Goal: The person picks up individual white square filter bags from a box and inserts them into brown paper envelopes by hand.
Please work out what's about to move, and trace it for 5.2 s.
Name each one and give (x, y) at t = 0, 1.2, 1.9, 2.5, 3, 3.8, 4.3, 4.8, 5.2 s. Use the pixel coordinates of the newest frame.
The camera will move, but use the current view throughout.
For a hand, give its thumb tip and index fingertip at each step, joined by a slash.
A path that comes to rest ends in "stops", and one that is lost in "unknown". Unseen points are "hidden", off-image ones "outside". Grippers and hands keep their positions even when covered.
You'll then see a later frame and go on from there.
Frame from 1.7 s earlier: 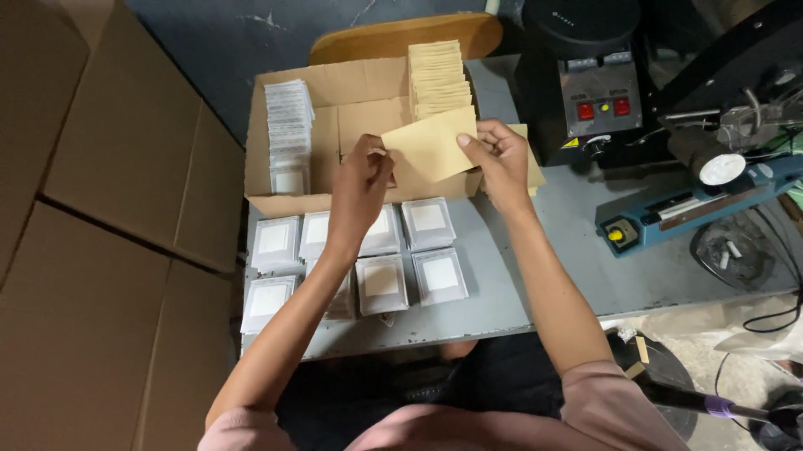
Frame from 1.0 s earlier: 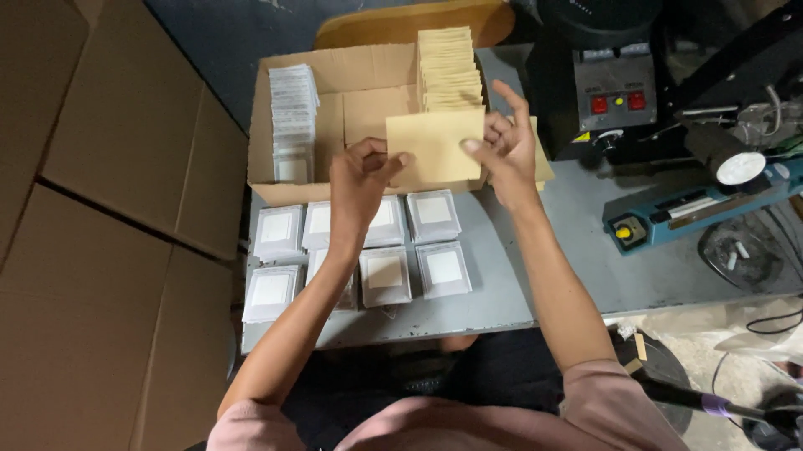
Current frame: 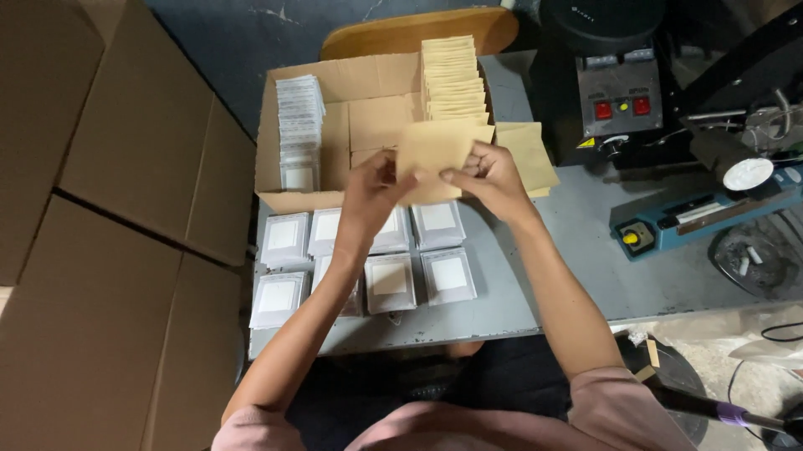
brown paper envelope: (439, 160) (420, 156) (423, 161) (425, 159) (427, 163) (434, 157) (423, 169) (388, 160) (364, 182)
left hand: (419, 173)/(414, 166) (378, 165)/(381, 168) (386, 171)/(386, 179) (385, 168)/(386, 177) (386, 174)/(388, 181) (397, 185)/(388, 172) (377, 169)/(385, 177) (396, 186)/(319, 164) (399, 186)/(305, 167)
right hand: (443, 175)/(446, 158) (456, 153)/(468, 124) (456, 154)/(470, 136) (460, 148)/(462, 156) (467, 151)/(465, 159) (476, 137)/(482, 158) (463, 149)/(474, 171) (442, 186)/(438, 187) (400, 209)/(398, 195)

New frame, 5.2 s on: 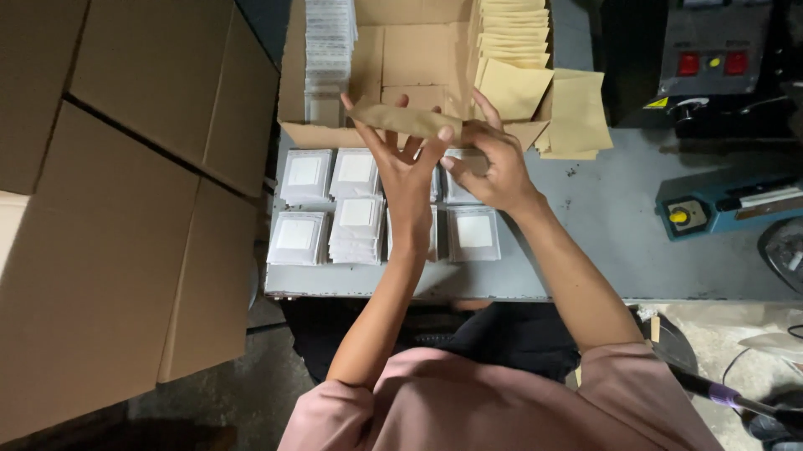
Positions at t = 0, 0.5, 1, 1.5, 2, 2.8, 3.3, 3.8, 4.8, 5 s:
brown paper envelope: (408, 120) (401, 124) (403, 129) (397, 131) (388, 127) (391, 123) (380, 121) (402, 118) (423, 125) (427, 128)
white square filter bag: (473, 232) (473, 232) (473, 232) (473, 232) (473, 232) (506, 225) (493, 96) (494, 119) (490, 121) (490, 125)
left hand: (452, 129)/(342, 95) (416, 126)/(348, 110) (416, 128)/(353, 110) (405, 128)/(348, 120) (395, 119)/(340, 115) (397, 112)/(346, 113) (378, 117)/(341, 119) (411, 106)/(365, 116) (436, 115)/(367, 122) (447, 117)/(374, 123)
right hand: (442, 156)/(442, 139) (427, 166)/(429, 143) (451, 147)/(449, 143) (496, 130)/(494, 126) (464, 244)/(499, 235) (510, 230)/(518, 226) (494, 114)/(521, 92) (488, 118)/(504, 117) (485, 126)/(502, 108) (481, 128)/(499, 113)

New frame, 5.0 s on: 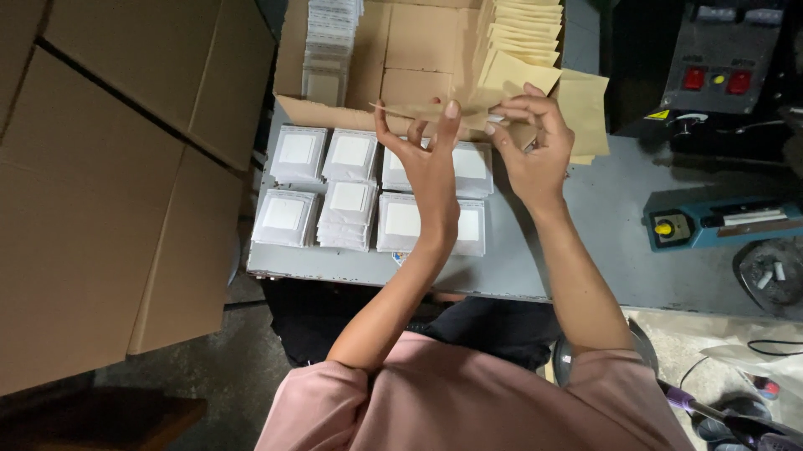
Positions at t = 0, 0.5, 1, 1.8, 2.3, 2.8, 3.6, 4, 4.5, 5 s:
brown paper envelope: (434, 114) (438, 108) (499, 110) (515, 94) (510, 94) (512, 87) stops
left hand: (457, 105)/(378, 103) (445, 100)/(390, 94) (469, 108)/(442, 101) (477, 105)/(484, 96) (478, 77)/(483, 72) (490, 68)/(498, 62) (493, 71)/(494, 58) (482, 80)/(488, 76) (488, 86)/(494, 79) (488, 82)/(489, 74)
right hand: (488, 120)/(507, 106) (499, 130)/(509, 89) (517, 102)/(529, 95) (533, 95)/(538, 86) (553, 85)/(559, 77) (556, 82)/(562, 74) (542, 91)/(578, 43) (532, 96)/(578, 47) stops

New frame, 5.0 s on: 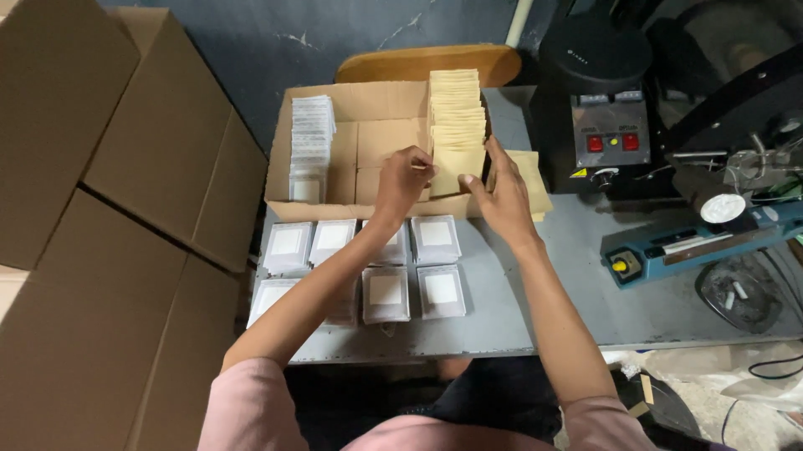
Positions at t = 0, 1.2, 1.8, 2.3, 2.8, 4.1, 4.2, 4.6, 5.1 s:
brown paper envelope: (531, 180) (531, 180) (509, 180) (465, 149) (378, 150) (394, 104) (391, 105) (376, 118) (325, 162)
left hand: (433, 170)/(433, 164) (409, 156)/(412, 140) (413, 182)/(414, 174) (408, 191)/(401, 174) (362, 148)/(364, 147) (384, 112)/(356, 128) (381, 111)/(351, 131) (367, 125)/(367, 126) (325, 184)/(325, 189)
right hand: (465, 177)/(493, 137) (511, 189)/(521, 170) (508, 188)/(516, 175) (476, 176)/(505, 125) (430, 146)/(436, 135) (447, 103)/(455, 89) (446, 104)/(457, 91) (429, 115)/(436, 102) (389, 152)/(391, 137)

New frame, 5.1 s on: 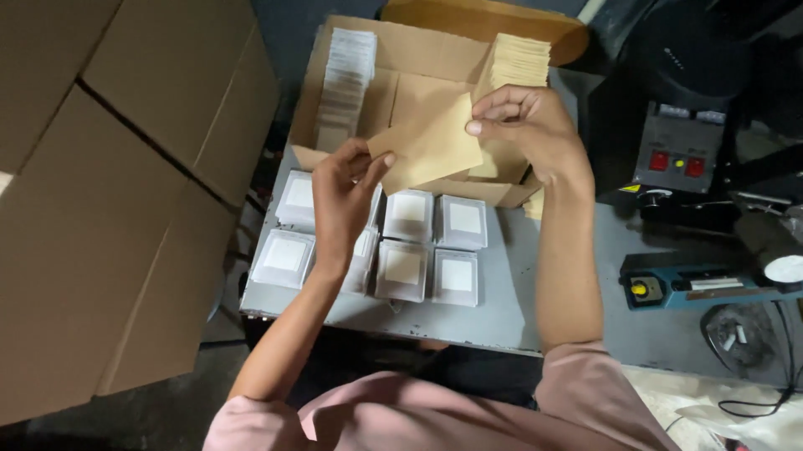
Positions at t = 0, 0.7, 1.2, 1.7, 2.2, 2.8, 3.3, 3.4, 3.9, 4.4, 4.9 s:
brown paper envelope: (427, 143) (412, 170) (453, 189) (471, 185) (458, 198) (467, 207) (473, 185) (458, 182) (426, 208) (408, 203) (403, 198)
left hand: (393, 156)/(389, 161) (363, 175)/(374, 184) (409, 186)/(414, 196) (434, 200)/(432, 185) (414, 182)/(421, 183) (422, 225)/(410, 186) (398, 198)/(367, 159) (425, 208)/(376, 159) (431, 211)/(389, 165) (404, 201)/(365, 167) (392, 197)/(358, 182)
right hand: (467, 130)/(474, 113) (459, 159)/(460, 165) (485, 181)/(486, 187) (515, 182)/(511, 181) (502, 193)/(488, 190) (510, 205)/(497, 189) (501, 218)/(495, 189) (479, 236)/(480, 202) (453, 261)/(453, 242) (446, 289)/(481, 280) (460, 295)/(481, 286)

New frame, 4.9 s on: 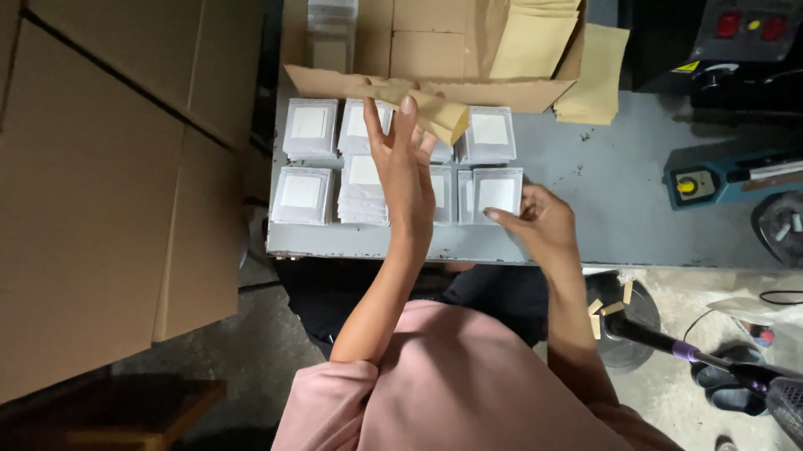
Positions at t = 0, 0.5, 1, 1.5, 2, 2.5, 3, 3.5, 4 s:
brown paper envelope: (420, 108) (429, 59) (442, 47) (488, 47) (494, 57) (498, 55) (585, 46) (510, 55) (512, 33)
white square filter bag: (497, 194) (572, 111) (537, 53) (554, 67) (545, 72) hidden hidden hidden hidden
left hand: (408, 104)/(366, 96) (421, 50)/(371, 40) (452, 22)/(389, 38) (509, 29)/(427, 28) (515, 40)/(410, 39) (514, 33)/(429, 34) (527, 37)/(533, 66) (487, 57)/(475, 44) (520, 92)/(474, 24)
right hand: (490, 213)/(511, 201) (575, 125)/(602, 104) (533, 56)/(545, 48) (530, 68)/(554, 51) (542, 76)/(563, 56) (551, 72)/(580, 34) (588, 55)/(601, 39) (514, 103)/(514, 93) (529, 83)/(525, 92)

